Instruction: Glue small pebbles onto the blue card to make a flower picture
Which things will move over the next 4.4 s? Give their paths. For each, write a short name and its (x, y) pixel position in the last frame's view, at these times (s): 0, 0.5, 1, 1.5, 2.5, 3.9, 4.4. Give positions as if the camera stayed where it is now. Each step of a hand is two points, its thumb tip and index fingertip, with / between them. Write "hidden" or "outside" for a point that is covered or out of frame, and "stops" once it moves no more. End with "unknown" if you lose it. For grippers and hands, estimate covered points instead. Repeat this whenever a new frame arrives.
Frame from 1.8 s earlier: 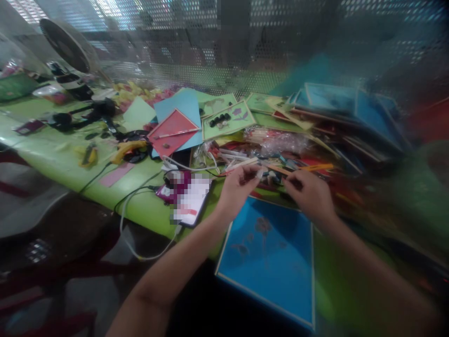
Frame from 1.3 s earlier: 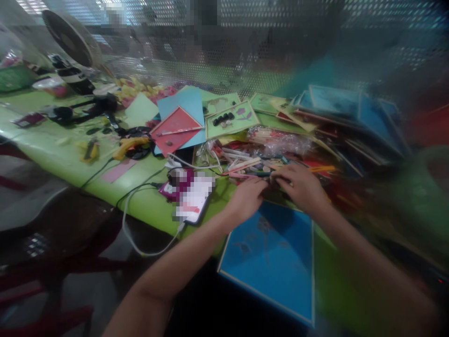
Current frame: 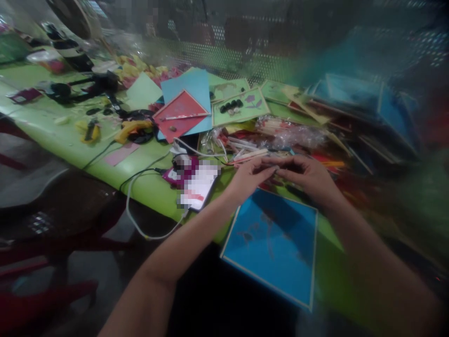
dark gray-brown pebble: (276, 168) (274, 216) (272, 215) (268, 216) stops
left hand: (282, 169)/(281, 163) (267, 159)/(270, 154) (269, 161)/(274, 159) (264, 156)/(265, 153) (260, 154)/(263, 152) (254, 160)/(258, 154) (249, 149)/(251, 139)
right hand: (273, 171)/(275, 169) (279, 213)/(279, 210) (275, 218)/(270, 216) (293, 198)/(290, 197) (296, 170)/(295, 170) (292, 174)/(290, 174) (292, 173)/(290, 175)

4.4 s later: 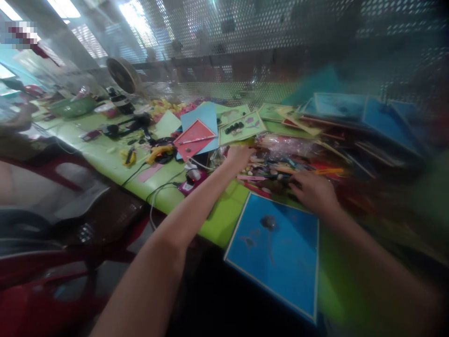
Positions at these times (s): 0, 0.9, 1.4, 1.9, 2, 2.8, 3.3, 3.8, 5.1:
left hand: (251, 162)/(253, 154) (251, 174)/(250, 167) (254, 177)/(254, 169) (254, 175)/(252, 169) (254, 173)/(252, 167) (246, 177)/(252, 173) (248, 174)/(252, 171) (251, 180)/(253, 175) (270, 180)/(267, 182)
right hand: (292, 182)/(291, 184) (290, 183)/(289, 186) (290, 183)/(289, 186) (290, 183)/(289, 188) (290, 183)/(289, 188) (290, 184)/(290, 188) (290, 183)/(290, 188) (290, 184)/(289, 188) (270, 191)/(269, 185)

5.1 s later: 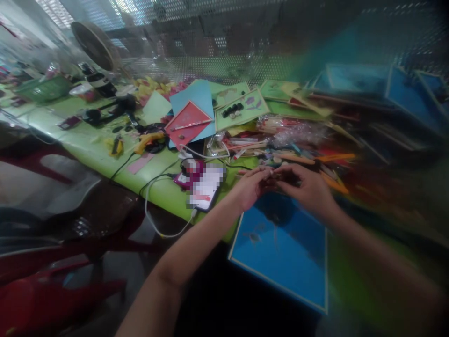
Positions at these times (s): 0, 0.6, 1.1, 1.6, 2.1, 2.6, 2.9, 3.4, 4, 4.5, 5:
yellowish pebble: hidden (278, 176) (280, 207) (279, 209) (278, 210) hidden hidden hidden hidden hidden hidden
cream pebble: hidden hidden hidden hidden hidden (286, 193) (287, 195) (283, 202) (279, 209) (278, 209) hidden
left hand: (275, 169)/(272, 171) (272, 170)/(267, 174) (263, 167)/(262, 169) (262, 166)/(262, 169) (265, 167)/(263, 171) (287, 184)/(278, 190) (291, 190)/(280, 194) (281, 211)/(277, 210) (273, 218)/(270, 214) (272, 218)/(270, 214) (278, 190)/(286, 194)
right hand: (276, 181)/(274, 175) (282, 178)/(282, 178) (285, 206)/(283, 207) (284, 209)/(282, 210) (286, 208)/(283, 211) (290, 195)/(289, 189) (289, 196)/(287, 194) (291, 214)/(294, 213) (289, 217)/(290, 219) (288, 218)/(289, 219) (292, 207)/(293, 207)

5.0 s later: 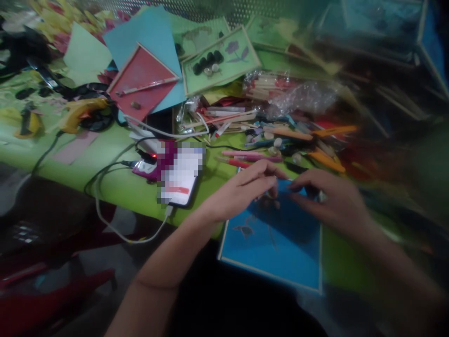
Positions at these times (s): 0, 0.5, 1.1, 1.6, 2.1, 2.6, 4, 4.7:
small beige pebble: hidden hidden (288, 189) (268, 196) (261, 195) (262, 198) (258, 208) (260, 207)
left hand: (276, 178)/(284, 181) (292, 173)/(296, 181) (291, 184)/(283, 193) (259, 149)/(262, 169) (259, 148)/(260, 167) (250, 143)/(262, 154) (237, 135)/(253, 134) (205, 132)/(223, 129)
right hand: (289, 194)/(289, 194) (283, 195)/(278, 190) (288, 190)/(289, 185) (270, 196)/(269, 193) (263, 196)/(260, 194) (268, 193)/(259, 193) (263, 206)/(262, 209) (288, 175)/(286, 173)

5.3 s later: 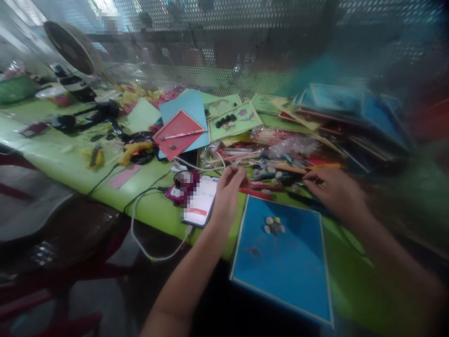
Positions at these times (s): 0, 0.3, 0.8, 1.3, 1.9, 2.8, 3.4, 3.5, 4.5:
dark green pebble: hidden hidden hidden hidden (291, 175) (290, 203) (265, 186) (265, 185) (270, 192)
left hand: (245, 169)/(244, 178) (261, 166)/(263, 167) (262, 169)/(257, 162) (257, 168)/(251, 161) (284, 178)/(283, 176) (284, 202)/(288, 208) (261, 189)/(266, 196) (261, 189)/(265, 196) (262, 201)/(268, 197)
right hand: (307, 180)/(305, 182) (308, 178)/(305, 182) (303, 182)/(300, 185) (303, 184)/(299, 187) (295, 181)/(292, 175) (298, 207)/(291, 203) (270, 187)/(269, 186) (270, 187)/(270, 187) (274, 193)/(272, 201)

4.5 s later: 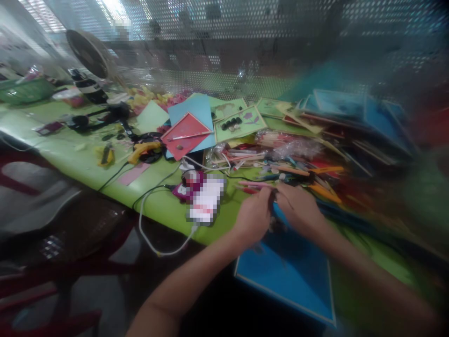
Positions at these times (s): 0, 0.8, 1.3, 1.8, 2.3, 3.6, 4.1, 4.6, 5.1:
left hand: (266, 201)/(271, 198) (268, 190)/(271, 195) (269, 187)/(271, 197) (266, 197)/(271, 198) stops
right hand: (278, 193)/(275, 201) (270, 192)/(274, 192) (272, 193)/(273, 189) (274, 194)/(278, 199) (273, 193)/(279, 199) (271, 196)/(276, 202) stops

